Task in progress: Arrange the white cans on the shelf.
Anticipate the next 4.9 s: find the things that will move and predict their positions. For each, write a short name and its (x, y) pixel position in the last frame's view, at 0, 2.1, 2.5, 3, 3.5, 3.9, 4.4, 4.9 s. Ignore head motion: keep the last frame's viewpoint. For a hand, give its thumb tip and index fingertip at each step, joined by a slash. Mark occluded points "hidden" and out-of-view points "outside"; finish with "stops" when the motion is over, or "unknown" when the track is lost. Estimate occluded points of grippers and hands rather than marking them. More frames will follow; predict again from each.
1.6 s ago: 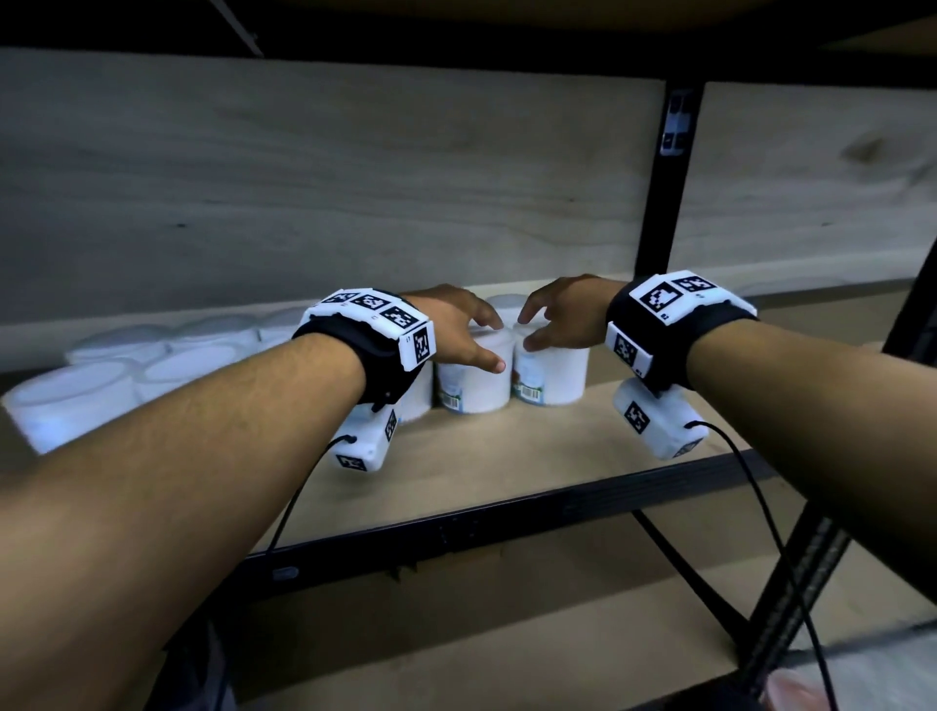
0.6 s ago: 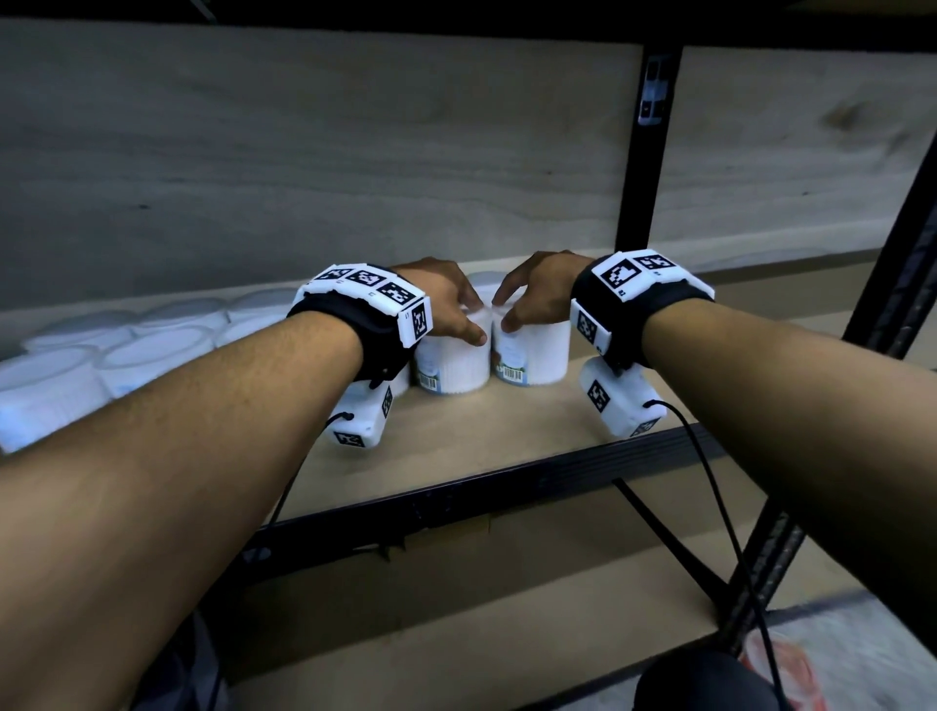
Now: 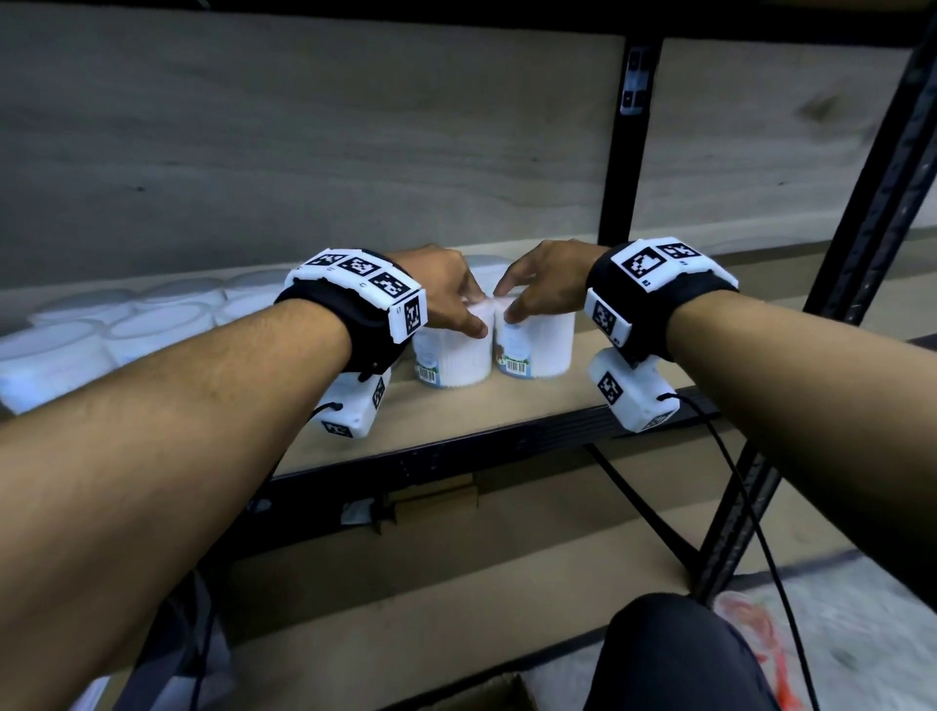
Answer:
white cotton buds can: (534, 337) (566, 360) (562, 359) (561, 359) (562, 362) (559, 361) (563, 361) (567, 362)
white cotton buds can: (454, 346) (470, 371) (471, 371) (471, 370) (468, 371) (467, 373) (472, 371) (477, 371)
left hand: (486, 321)/(481, 300) (491, 366)/(507, 340) (528, 365)/(478, 336) (537, 333)/(473, 302) (504, 351)/(487, 293) (481, 359)/(500, 325) (515, 360)/(483, 339) (526, 335)/(463, 313)
right hand: (506, 313)/(497, 291) (539, 333)/(566, 299) (575, 338)/(541, 312) (589, 340)/(520, 316) (514, 344)/(535, 304) (530, 336)/(549, 303) (556, 330)/(541, 309) (586, 343)/(531, 320)

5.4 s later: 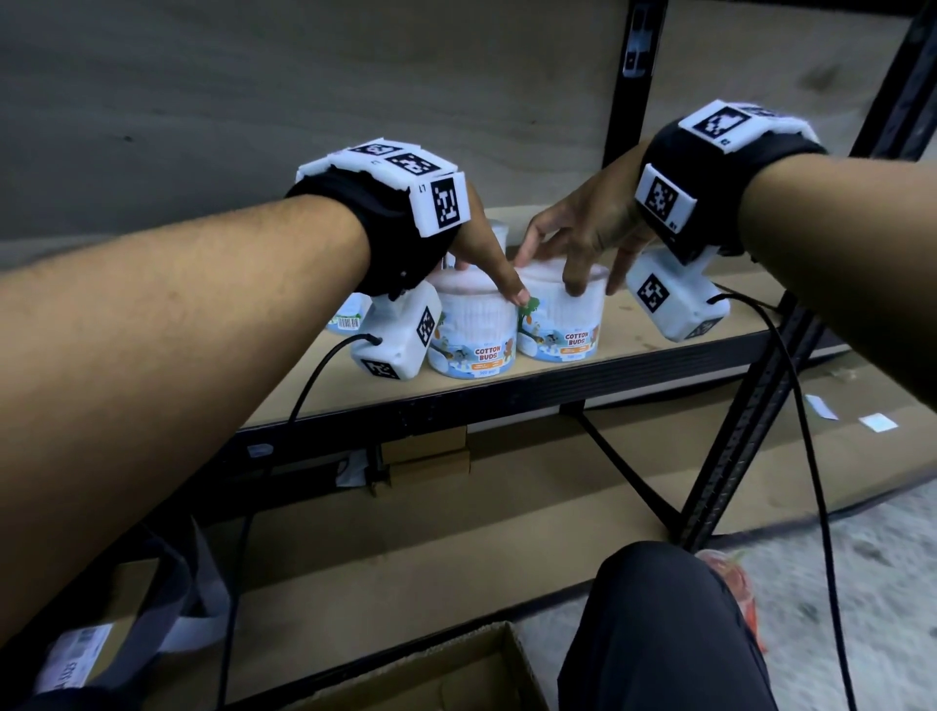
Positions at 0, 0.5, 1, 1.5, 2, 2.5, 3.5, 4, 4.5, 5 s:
white cotton buds can: (562, 312) (524, 325) stops
white cotton buds can: (375, 293) (375, 293) (375, 293) (371, 291) (374, 295) (375, 296) (389, 322) (394, 331) stops
white cotton buds can: hidden hidden (259, 294) (259, 296) (264, 297) (264, 300) (252, 338) (247, 357) (237, 350) (242, 350)
left hand: (524, 297)/(459, 271) (457, 251)/(390, 243) (311, 245)/(286, 184) (300, 283)/(286, 214) (294, 287)/(294, 232) (295, 295)/(295, 243) (296, 325)/(296, 271) (294, 345)/(298, 283) (249, 338)/(302, 255) (247, 346)/(306, 294)
right hand: (577, 300)/(523, 277) (510, 236)/(483, 226) (353, 235)/(364, 184) (311, 256)/(322, 201) (318, 253)/(329, 228) (320, 263)/(328, 236) (320, 298)/(320, 269) (321, 314)/(318, 280) unknown

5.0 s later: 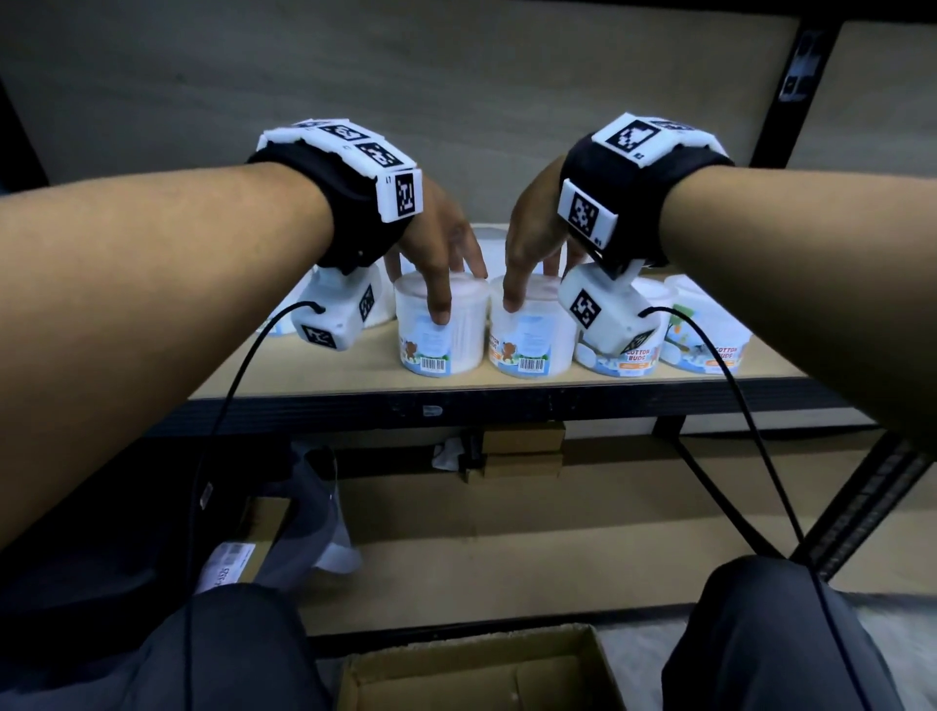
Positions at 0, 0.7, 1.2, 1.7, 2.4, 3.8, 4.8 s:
white cotton buds can: (376, 296) (376, 296) (376, 296) (376, 296) (376, 296) (376, 296) (338, 286)
white cotton buds can: (284, 312) (284, 312) (284, 312) (284, 312) (284, 312) (284, 312) (245, 291)
left hand: (444, 323)/(482, 286) (502, 317)/(450, 291) (470, 325)/(489, 265) (460, 315)/(481, 291) (487, 319)/(464, 302) (485, 281)/(460, 274) (304, 273)/(300, 226)
right hand: (515, 314)/(524, 286) (556, 315)/(498, 286) (496, 302)/(514, 265) (515, 313)/(515, 287) (535, 304)/(513, 281) (498, 295)/(501, 274) (325, 254)/(334, 213)

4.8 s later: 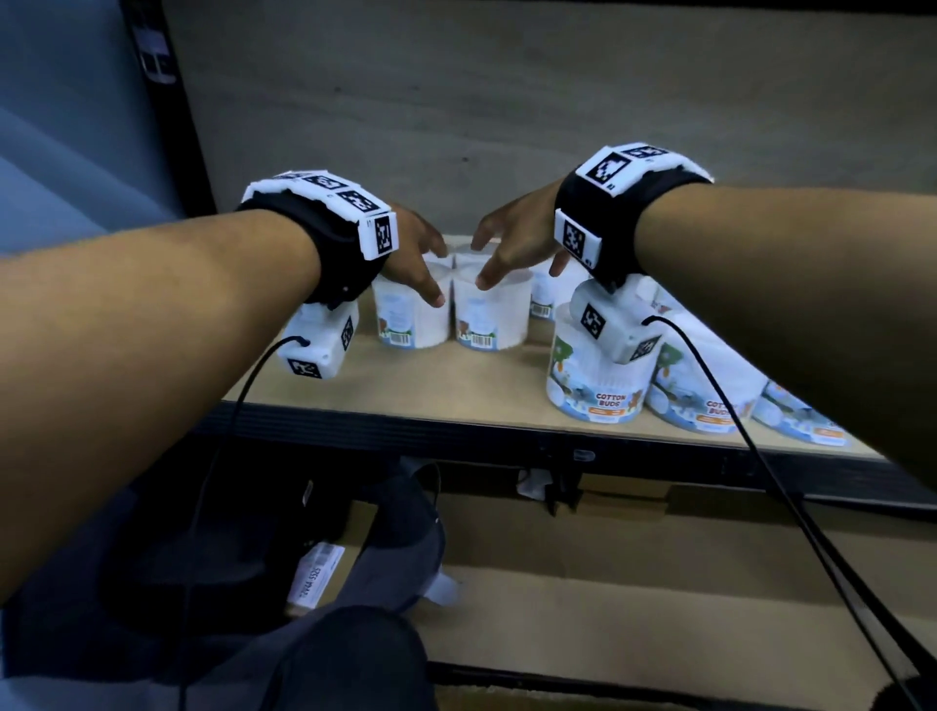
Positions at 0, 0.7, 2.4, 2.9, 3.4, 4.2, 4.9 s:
white cotton buds can: (492, 308) (488, 310) (494, 359) (495, 357) (496, 356) stops
white cotton buds can: (413, 308) (410, 309) (394, 349) (396, 347) stops
left hand: (451, 290)/(446, 240) (435, 290)/(440, 257) (423, 336)/(436, 299) unknown
right hand: (480, 272)/(485, 229) (493, 296)/(468, 271) (474, 334)/(474, 311) unknown

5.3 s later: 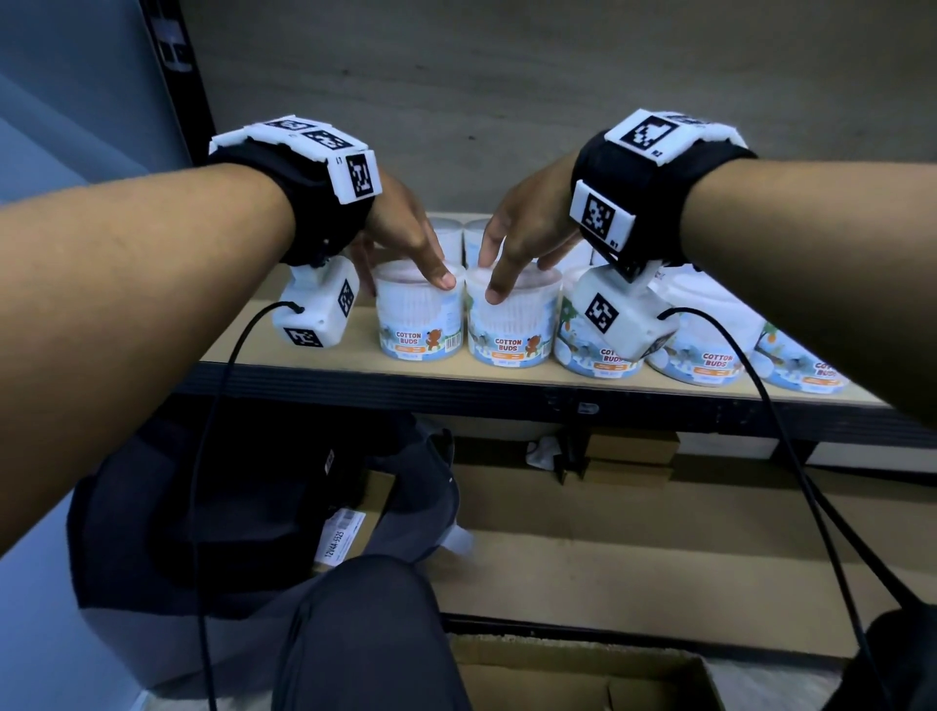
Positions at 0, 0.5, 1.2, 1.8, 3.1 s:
white cotton buds can: hidden hidden (761, 250) (761, 250) (768, 268)
white cotton buds can: hidden hidden (628, 240) (628, 240) (705, 258)
left hand: (449, 288)/(442, 275) (450, 290)/(442, 278) (492, 260)/(472, 226) (663, 201)/(654, 182) (726, 257)/(727, 233)
right hand: (487, 300)/(487, 275) (482, 299)/(482, 274) (495, 241)/(515, 228) (723, 208)/(726, 197) (754, 250)/(757, 226)

